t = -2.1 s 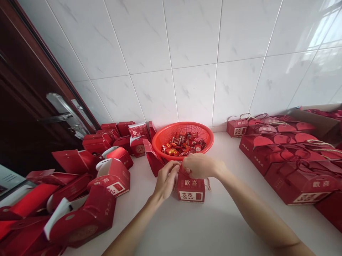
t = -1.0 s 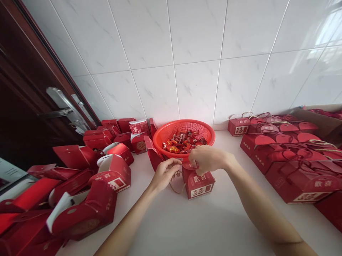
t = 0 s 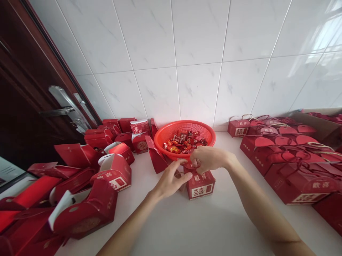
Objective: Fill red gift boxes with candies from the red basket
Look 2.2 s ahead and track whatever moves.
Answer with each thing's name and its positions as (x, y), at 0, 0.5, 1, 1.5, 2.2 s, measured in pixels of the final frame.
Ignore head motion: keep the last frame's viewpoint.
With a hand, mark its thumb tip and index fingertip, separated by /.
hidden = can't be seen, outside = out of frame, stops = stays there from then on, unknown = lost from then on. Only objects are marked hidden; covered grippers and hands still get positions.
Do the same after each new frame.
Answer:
red gift box with gold cord handles: (199, 181) (199, 179) (200, 182) (203, 186) (217, 183)
left hand: (191, 173)/(189, 163) (193, 175)/(190, 162) (183, 167)/(184, 162) (191, 178)/(199, 152) (225, 189)/(217, 146)
right hand: (199, 171)/(197, 169) (214, 169)/(202, 166) (216, 175)/(218, 175) (207, 162)/(208, 161) (217, 157)/(218, 159)

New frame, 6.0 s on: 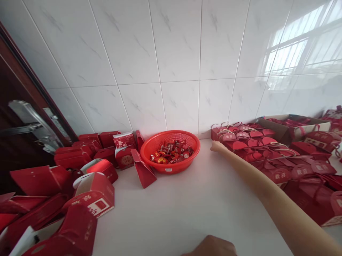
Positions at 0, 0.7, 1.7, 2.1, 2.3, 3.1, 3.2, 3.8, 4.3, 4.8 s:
red gift box with white lining: (94, 194) (94, 194) (120, 194) (177, 200) (190, 186) (186, 195) (186, 194) (181, 195) stops
red plastic candy basket: (170, 151) (170, 151) (170, 151) (170, 151) (170, 151) (170, 151) (170, 151) (170, 151) (173, 148) (175, 147)
right hand: (207, 149)/(209, 146) (202, 150)/(200, 150) (203, 198)/(201, 201) (198, 190)/(202, 196) (205, 181)/(210, 191) (205, 179)/(211, 191) (207, 175)/(207, 189) (191, 150)/(189, 153) (182, 156)/(185, 161) (184, 163)/(186, 170)

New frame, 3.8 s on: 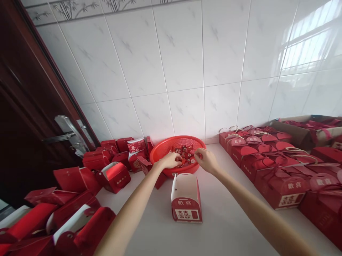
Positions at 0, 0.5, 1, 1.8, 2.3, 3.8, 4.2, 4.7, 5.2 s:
red plastic candy basket: (178, 154) (180, 153) (182, 151) (183, 146) (184, 144) (183, 141) stops
red and gold snack packet: hidden hidden hidden hidden (187, 155) (187, 155) (187, 153) (188, 150) (193, 149)
left hand: (181, 163)/(182, 162) (184, 172)/(182, 167) (187, 172)/(185, 159) (186, 163)/(186, 165) (177, 156)/(178, 153) (187, 158)/(185, 150) (187, 157)/(183, 150) (186, 153)/(181, 149) (177, 150)/(177, 148)
right hand: (196, 155)/(195, 158) (188, 161)/(191, 165) (190, 168)/(193, 175) (190, 166)/(191, 169) (185, 167)/(189, 169) (190, 163)/(191, 166) (192, 161)/(191, 164) (190, 156)/(188, 157) (193, 149)/(193, 149)

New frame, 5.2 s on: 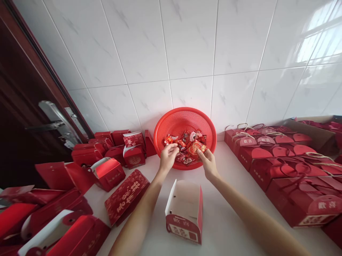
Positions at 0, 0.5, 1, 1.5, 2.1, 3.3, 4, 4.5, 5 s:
red and gold snack packet: (197, 148) (198, 148) (197, 149) (195, 152) (198, 151) (199, 148) (210, 139) (202, 141) (208, 144)
dark red candy packet with white lettering: hidden hidden hidden (180, 161) hidden (184, 153) (185, 147) (171, 143) (178, 156)
small orange-red wrapped candy: hidden hidden (175, 148) (184, 147) (192, 152) (194, 154) (198, 150) (186, 152) (193, 158)
left hand: (178, 148)/(178, 146) (174, 155)/(178, 150) (178, 157)/(181, 152) (184, 149)/(184, 141) (188, 153)/(191, 138) (187, 147)/(186, 143) (183, 151)/(182, 136) (175, 144)/(170, 135) (175, 152)/(174, 144)
right hand: (197, 148)/(196, 147) (198, 148)/(197, 148) (197, 149)/(196, 150) (196, 151)/(198, 153) (194, 149)/(195, 147) (192, 151)/(192, 148) (200, 148)/(198, 139) (189, 148)/(188, 141) (196, 156)/(194, 145)

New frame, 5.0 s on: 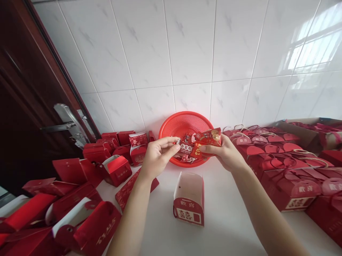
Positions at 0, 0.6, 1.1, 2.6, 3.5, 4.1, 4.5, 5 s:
red and gold snack packet: (208, 137) (207, 140) (217, 134) (212, 139) (211, 138) (216, 139) (216, 140) (220, 141)
dark red candy packet with white lettering: (185, 148) (186, 154) (186, 150) (187, 146) (188, 145) (189, 140) stops
small orange-red wrapped candy: (197, 149) (198, 153) (206, 145) (202, 153) stops
left hand: (182, 145)/(180, 140) (191, 154)/(191, 146) (188, 150)/(186, 146) (190, 148)/(188, 148) (186, 142)/(186, 149) (189, 147)/(186, 138) (190, 150)/(187, 138) (190, 150)/(188, 139)
right hand: (200, 147)/(197, 140) (200, 150)/(198, 144) (208, 142)/(206, 135) (204, 152)/(202, 146) (204, 149)/(202, 144) (205, 151)/(202, 142) (206, 153)/(202, 141) (208, 152)/(203, 137)

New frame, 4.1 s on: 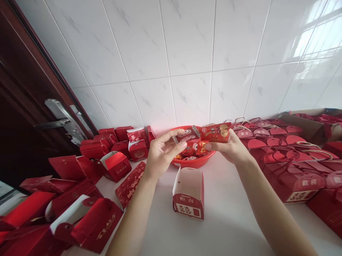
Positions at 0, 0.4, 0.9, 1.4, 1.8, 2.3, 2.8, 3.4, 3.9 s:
red and gold snack packet: (216, 133) (217, 134) (221, 135) (208, 149) (195, 163) (192, 152) (184, 179) (186, 192) (186, 192)
dark red candy packet with white lettering: (187, 134) (188, 135) (188, 136) (192, 192) (192, 192) (192, 192) hidden hidden hidden
small orange-red wrapped candy: (202, 148) (203, 149) (203, 148) (200, 161) (187, 175) hidden hidden hidden hidden
left hand: (187, 142)/(184, 132) (188, 145)/(185, 133) (189, 145)/(186, 134) (180, 154)/(184, 146) (178, 153)/(178, 146) (171, 152)/(169, 151) unknown
right hand: (205, 146)/(201, 136) (205, 148)/(201, 136) (207, 147)/(202, 131) (201, 164)/(192, 151) (188, 175)/(179, 166) (190, 157)/(190, 149) (191, 175)/(181, 172) (194, 173)/(183, 173) (198, 177)/(194, 174)

